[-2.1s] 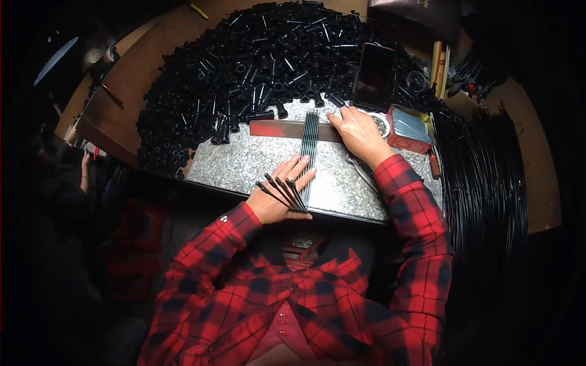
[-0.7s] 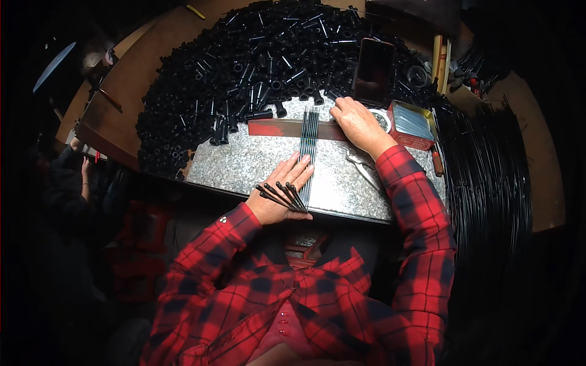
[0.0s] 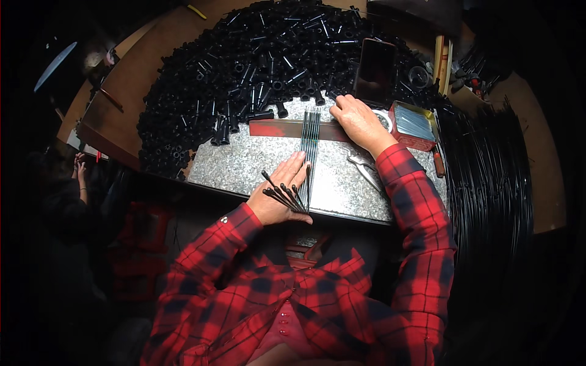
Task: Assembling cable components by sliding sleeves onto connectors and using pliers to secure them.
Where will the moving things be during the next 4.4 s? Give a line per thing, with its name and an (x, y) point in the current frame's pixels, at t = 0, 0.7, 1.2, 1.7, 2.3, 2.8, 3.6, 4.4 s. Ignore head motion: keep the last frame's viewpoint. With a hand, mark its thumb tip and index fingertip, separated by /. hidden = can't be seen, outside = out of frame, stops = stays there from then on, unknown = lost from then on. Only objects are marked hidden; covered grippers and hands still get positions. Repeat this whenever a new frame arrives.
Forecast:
left hand: (309, 221)/(308, 164) (308, 222)/(307, 166) (308, 222)/(305, 166) (308, 222)/(307, 168) (309, 221)/(304, 164) (311, 222)/(317, 169) (313, 222)/(321, 176) (313, 219)/(319, 176)
right hand: (341, 117)/(340, 114) (340, 120)/(340, 119) (339, 119)/(338, 118) (339, 120)/(339, 119) (337, 118)/(336, 117) (330, 114)/(326, 109) (428, 125)/(428, 125) (350, 119)/(343, 111)

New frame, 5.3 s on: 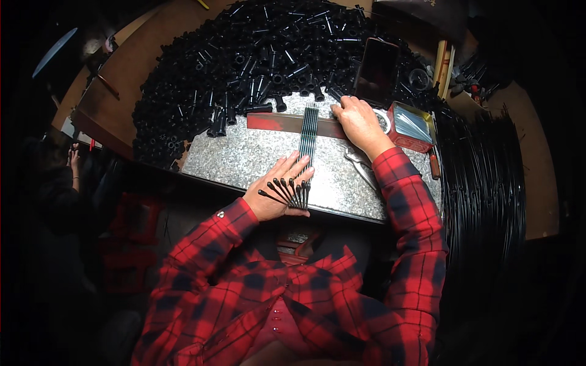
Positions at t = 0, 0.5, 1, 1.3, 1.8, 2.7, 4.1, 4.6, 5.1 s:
bundle of thin black rods: (302, 176) (303, 175) (303, 174) (303, 174) hidden hidden (296, 188) (285, 204) (289, 187)
thin silver wire: hidden hidden hidden hidden hidden hidden (425, 117) (331, 168) (330, 178)

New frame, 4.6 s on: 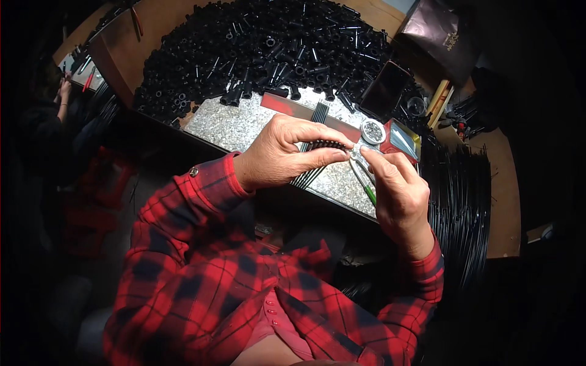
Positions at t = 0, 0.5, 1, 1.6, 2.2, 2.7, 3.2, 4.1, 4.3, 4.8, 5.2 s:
bundle of thin black rods: (313, 169) (319, 156) (324, 161) (322, 177) (371, 175) (295, 158) (288, 175) (311, 193) (306, 192) (336, 180) (308, 206)
thin silver wire: (355, 149) (357, 155) (356, 163) (346, 175) hidden hidden hidden hidden hidden hidden hidden
left hand: (339, 157)/(351, 148) (342, 166)/(354, 156) (341, 187)/(350, 165) (320, 207)/(338, 175) (316, 203)/(331, 162) (318, 127)/(316, 128) (264, 148)/(274, 154) (311, 157)/(319, 141) (344, 158)/(352, 119) (344, 197)/(356, 148) (284, 160)/(289, 151)
right hand: (382, 170)/(372, 147) (380, 171)/(364, 147) (384, 183)/(372, 160) (340, 181)/(337, 157) (446, 142)/(435, 110) (469, 113)/(467, 85) (326, 184)/(308, 170) (288, 207)/(288, 191) (282, 206)/(280, 189) (299, 187)/(296, 181) (297, 183)/(293, 180)

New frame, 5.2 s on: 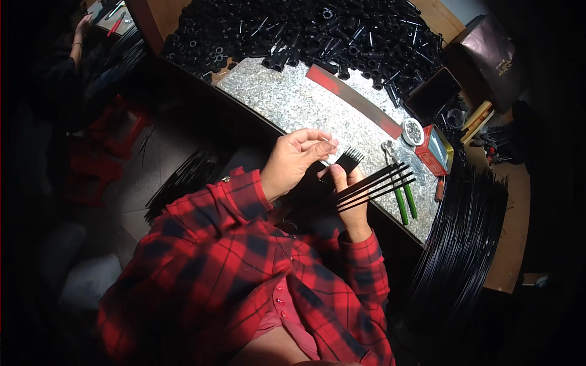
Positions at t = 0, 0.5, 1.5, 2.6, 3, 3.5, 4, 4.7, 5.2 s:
bundle of thin black rods: (337, 194) (330, 197) (332, 195) (335, 192) (333, 196) (333, 195) (326, 203) stops
small black plastic connector: hidden hidden hidden hidden (292, 31) (326, 119) (334, 128) stops
thin silver wire: (329, 164) (337, 151) hidden hidden hidden hidden hidden hidden hidden
left hand: (326, 141)/(330, 132) (332, 151)/(337, 151) (277, 49)/(271, 46) (277, 46)/(281, 38) (294, 41)/(299, 31) (323, 115)/(335, 106) (329, 124)/(341, 115) (331, 124)/(342, 117) (332, 130)/(344, 122)

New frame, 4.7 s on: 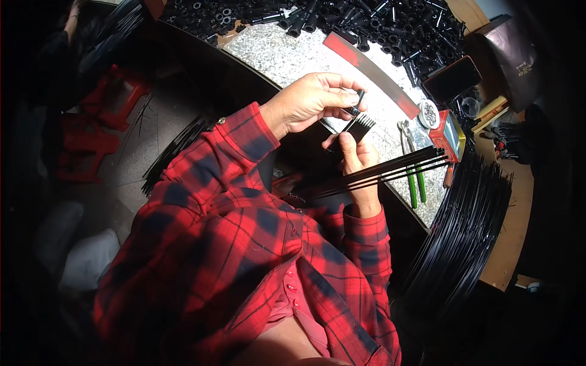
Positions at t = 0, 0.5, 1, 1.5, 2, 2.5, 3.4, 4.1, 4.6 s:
bundle of thin black rods: (341, 180) (341, 179) (340, 177) (335, 169) (331, 159) (331, 161) (329, 161) (337, 170) (337, 169)
small black plastic connector: (356, 102) (358, 106) (361, 110) (353, 110) (347, 115) (350, 115) (356, 115) (365, 120) (367, 121)
thin silver wire: hidden hidden (350, 113) (344, 114) (337, 120) hidden hidden (359, 126) (360, 126)
left hand: (354, 97)/(364, 90) (354, 103)/(366, 96) (348, 124)/(362, 115) (342, 124)/(354, 111) (335, 130)/(349, 116) (340, 126)/(348, 116) (344, 125)/(357, 126) (352, 125)/(368, 124) (356, 125)/(375, 128)
right hand: (344, 132)/(331, 142) (343, 133)/(332, 139) (343, 134)/(333, 135) (334, 145)/(333, 139) (334, 146)/(324, 145) (330, 142)/(322, 145) (339, 140)/(329, 152) (351, 164)/(350, 168) (419, 88)/(412, 77)

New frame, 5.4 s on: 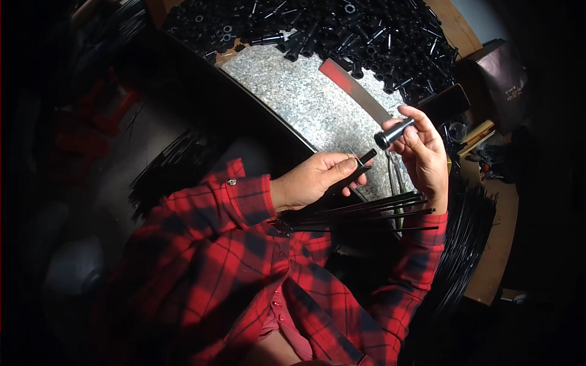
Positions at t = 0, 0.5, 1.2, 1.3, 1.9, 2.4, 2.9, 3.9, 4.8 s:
bundle of thin black rods: (330, 206) (328, 207) (327, 203) (324, 204) (326, 199) (315, 189) (314, 192) (308, 188) (293, 159)
long black plastic sleeve: (394, 133) (380, 146) (375, 148) (371, 147) (366, 143) (353, 132) (344, 127) (337, 127) (325, 99)
thin silver wire: (358, 162) hidden hidden hidden hidden hidden (340, 156) (344, 155) (329, 135)
left hand: (355, 161)/(371, 163) (356, 165)/(368, 179) (354, 163)/(368, 173) (352, 159)/(367, 169) (345, 157)/(359, 165) (332, 153)/(348, 155) (330, 145)/(344, 145) (325, 150)/(342, 146) (290, 125)/(310, 108)
right hand: (409, 125)/(398, 110) (384, 142)/(385, 123) (374, 144)/(381, 129) (371, 144)/(379, 129) (349, 170)/(357, 158) (337, 159)/(349, 149) (331, 165)/(321, 178) (330, 172)/(319, 180) (305, 145)/(310, 149)

